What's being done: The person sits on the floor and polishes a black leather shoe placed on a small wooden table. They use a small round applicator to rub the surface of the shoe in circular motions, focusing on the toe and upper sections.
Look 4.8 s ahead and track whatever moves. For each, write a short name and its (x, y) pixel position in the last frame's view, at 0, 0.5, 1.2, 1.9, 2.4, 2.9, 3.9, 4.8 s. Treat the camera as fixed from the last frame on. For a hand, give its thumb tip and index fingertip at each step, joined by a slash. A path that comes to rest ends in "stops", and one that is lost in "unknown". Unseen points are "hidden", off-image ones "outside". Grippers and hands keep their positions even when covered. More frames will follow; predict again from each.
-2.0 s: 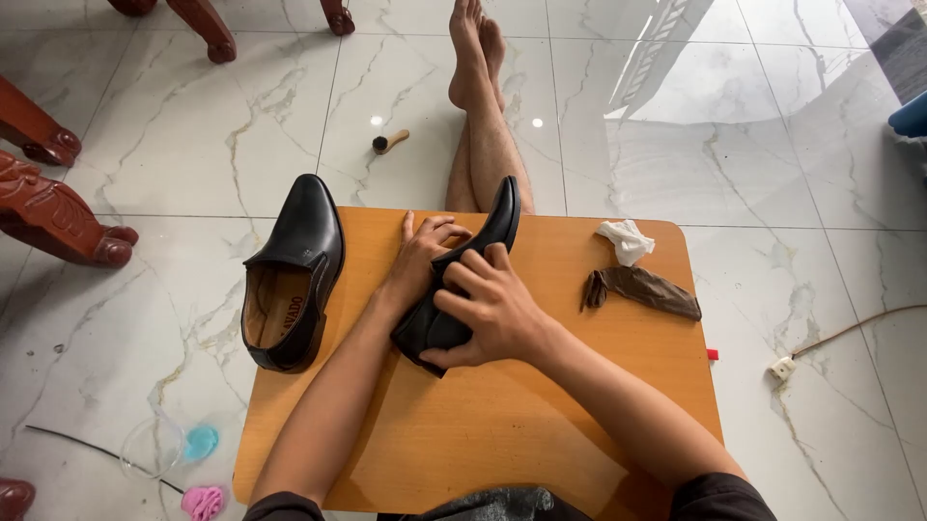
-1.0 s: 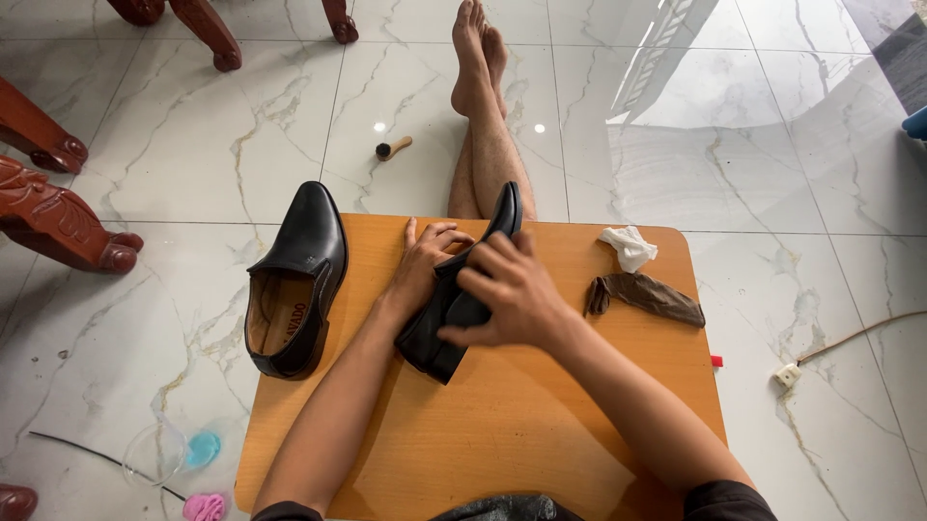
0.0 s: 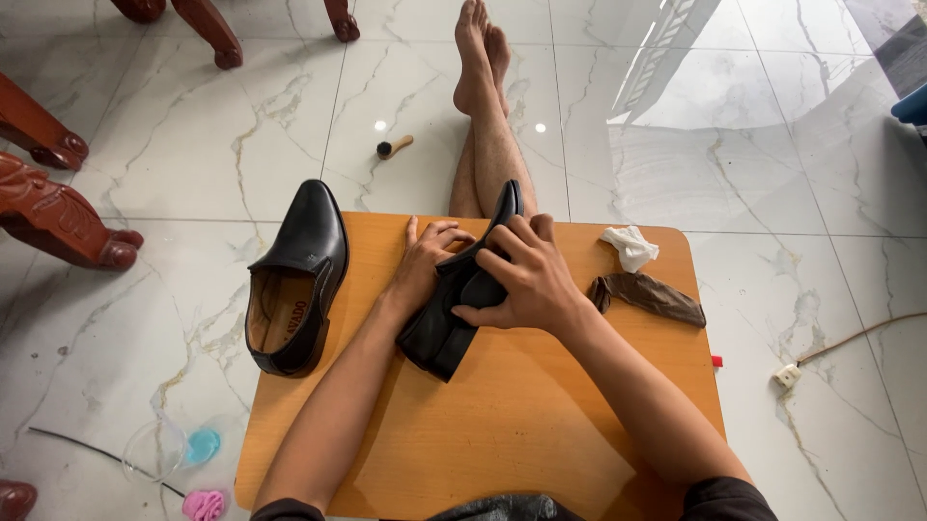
black oval polish applicator: (482, 285) (455, 317) (475, 293) (454, 319) (474, 292) (466, 302) (458, 312) (465, 301)
right hand: (451, 306)/(487, 269) (420, 336)/(455, 297) (442, 313)/(477, 274) (423, 340)/(457, 301) (441, 310)/(477, 274) (432, 321)/(471, 283) (426, 331)/(462, 293) (430, 321)/(467, 282)

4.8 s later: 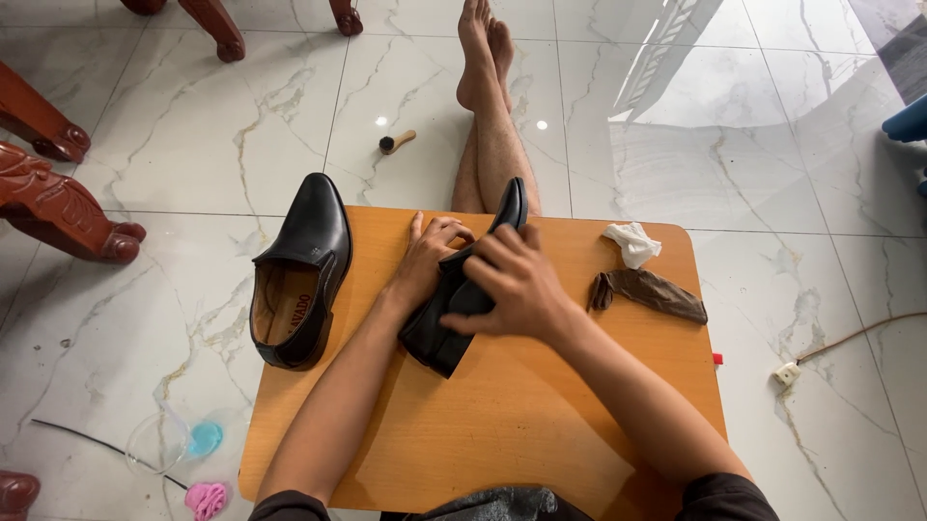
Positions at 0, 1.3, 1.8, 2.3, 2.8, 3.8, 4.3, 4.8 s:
black leather shoe: (461, 282) (463, 280) (461, 280) (461, 280) (464, 274) (468, 280) (478, 303) (473, 301)
black oval polish applicator: (471, 295) (470, 297) (450, 325) (467, 297) (478, 281) (516, 264) (526, 249) (518, 245)
left hand: (464, 262)/(473, 258) (467, 264)/(474, 256) (464, 264)/(472, 258) (467, 263)/(473, 258) (465, 262)/(471, 257) (470, 243)/(468, 225) (485, 255)/(482, 237) (470, 247)/(473, 224)
right hand: (436, 315)/(473, 276) (438, 317)/(475, 279) (419, 344)/(455, 304) (434, 316)/(474, 276) (444, 298)/(485, 264) (531, 243)/(509, 244) (504, 249)/(528, 234) (508, 248)/(508, 228)

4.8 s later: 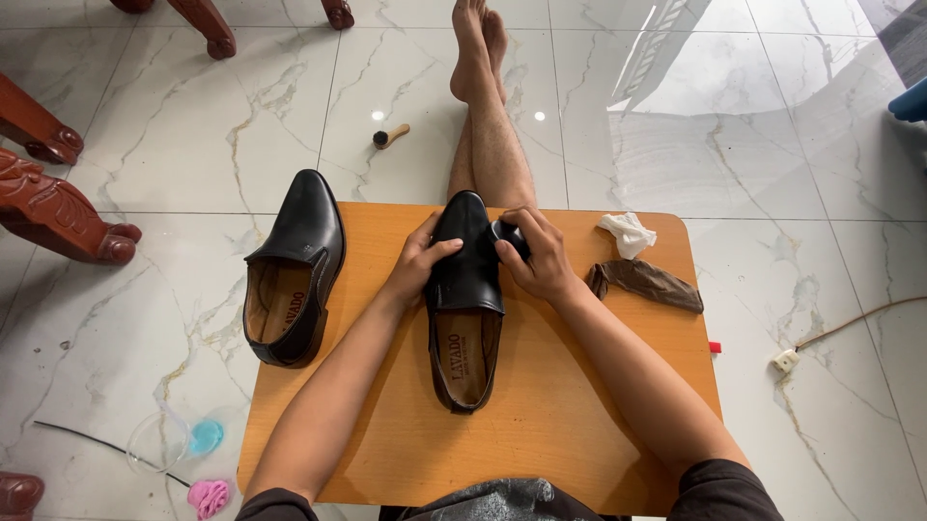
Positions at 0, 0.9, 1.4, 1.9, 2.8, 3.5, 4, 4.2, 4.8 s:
black leather shoe: (465, 295) (472, 312) (474, 312) (461, 303) (445, 300) (435, 300) stops
black oval polish applicator: (508, 239) (501, 218) (490, 240) (484, 244) (479, 235) (467, 240) (466, 240) (476, 243) (470, 235)
left hand: (460, 241)/(464, 218) (453, 238)/(473, 201) (453, 233)/(470, 197) (428, 230)/(445, 192) (419, 230)/(448, 200) (396, 224)/(431, 211) (405, 221)/(432, 217) (408, 226)/(435, 220) (413, 230)/(440, 226)
right hand: (498, 241)/(499, 222) (494, 231)/(501, 190) (474, 262)/(478, 210) (471, 257)/(466, 216) (472, 247)/(502, 246) (471, 246)/(486, 252) (469, 245)/(489, 259) (467, 252)/(495, 253) (474, 244)/(491, 247)

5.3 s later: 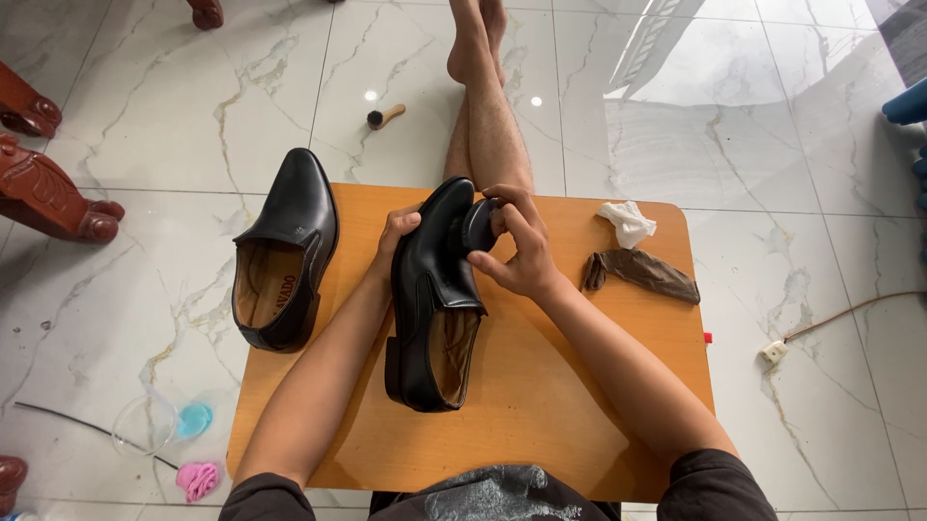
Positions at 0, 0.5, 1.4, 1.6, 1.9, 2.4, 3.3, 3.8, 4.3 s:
black oval polish applicator: (479, 226) (491, 206) (484, 229) (499, 206) (506, 201) (481, 234) (479, 246) (475, 251) (493, 221)
left hand: (419, 211)/(442, 218) (424, 213)/(444, 212) (440, 211)/(448, 222) (454, 211)/(474, 211) (451, 212)/(473, 204) (449, 212)/(474, 202) (452, 212)/(476, 203) (453, 213)/(478, 208) (450, 214)/(473, 202)
right hand: (466, 253)/(496, 236) (478, 223)/(507, 220) (465, 258)/(500, 237) (481, 227)/(511, 219) (489, 216)/(522, 210) (458, 265)/(496, 242) (457, 281)/(496, 252) (453, 288)/(493, 257) (473, 240)/(506, 227)

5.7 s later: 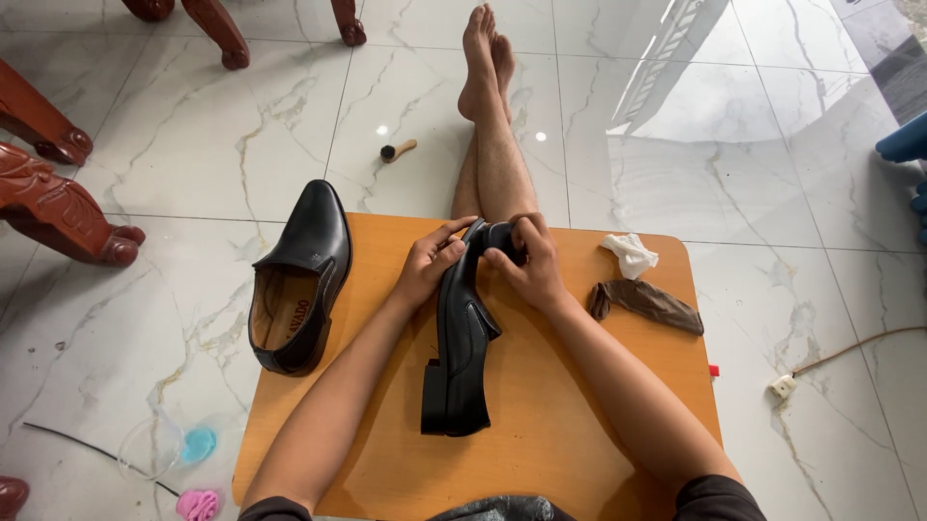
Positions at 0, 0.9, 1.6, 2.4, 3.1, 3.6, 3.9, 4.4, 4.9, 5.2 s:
black leather shoe: (461, 327) (455, 331) (450, 328) (448, 331) (447, 331) (446, 331) (444, 331) (445, 329) (437, 323) (438, 323)
black oval polish applicator: (500, 240) (481, 284) (480, 278) (478, 290) (478, 293) (483, 274) (478, 297) (484, 278) (476, 318) (474, 314)
left hand: (460, 244)/(474, 221) (466, 244)/(486, 221) (464, 243)/(482, 220) (465, 246)/(483, 224) (466, 248)/(482, 224) (463, 248)/(479, 225) (463, 248)/(481, 225) (457, 249)/(475, 226) (436, 241)/(458, 216) (437, 241)/(455, 218)
right hand: (485, 253)/(517, 249) (472, 300)/(492, 291) (473, 287)/(497, 263) (468, 299)/(487, 275) (467, 311)/(487, 281) (474, 282)/(497, 263) (467, 308)/(489, 284) (480, 274)/(503, 271) (470, 323)/(492, 303) (466, 321)/(491, 301)

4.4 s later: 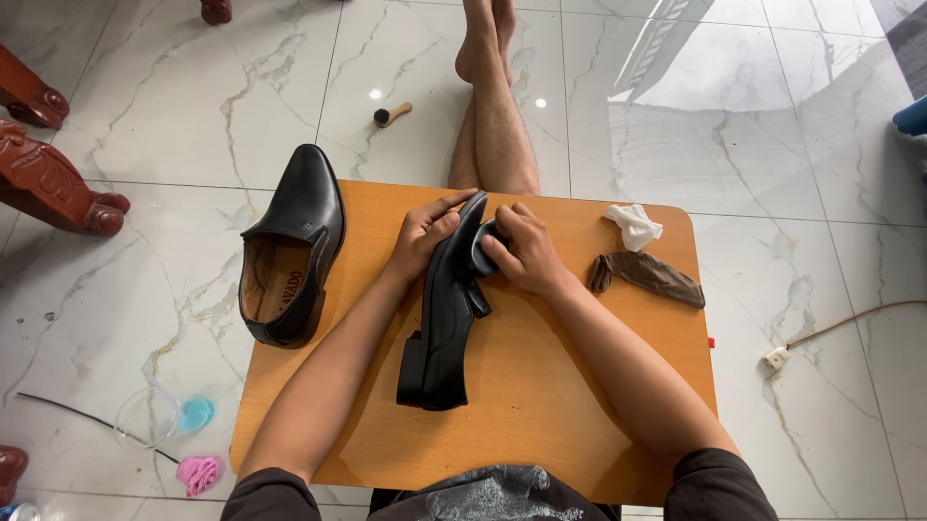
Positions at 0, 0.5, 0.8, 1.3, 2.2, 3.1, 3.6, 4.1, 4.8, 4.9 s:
black oval polish applicator: (487, 249) (478, 290) (476, 286) (475, 275) (475, 274) (483, 249) (471, 299) (480, 256) (476, 260) (483, 245)
left hand: (459, 217)/(478, 193) (436, 209)/(460, 183) (438, 208)/(457, 185) (440, 209)/(456, 188) stops
right hand: (482, 244)/(506, 242) (472, 295)/(495, 275) (468, 294)/(493, 273) (465, 277)/(496, 261) (469, 273)/(494, 264) (478, 246)/(507, 249) (458, 308)/(491, 283) (468, 254)/(505, 254) (469, 252)/(504, 262) (480, 237)/(509, 251)

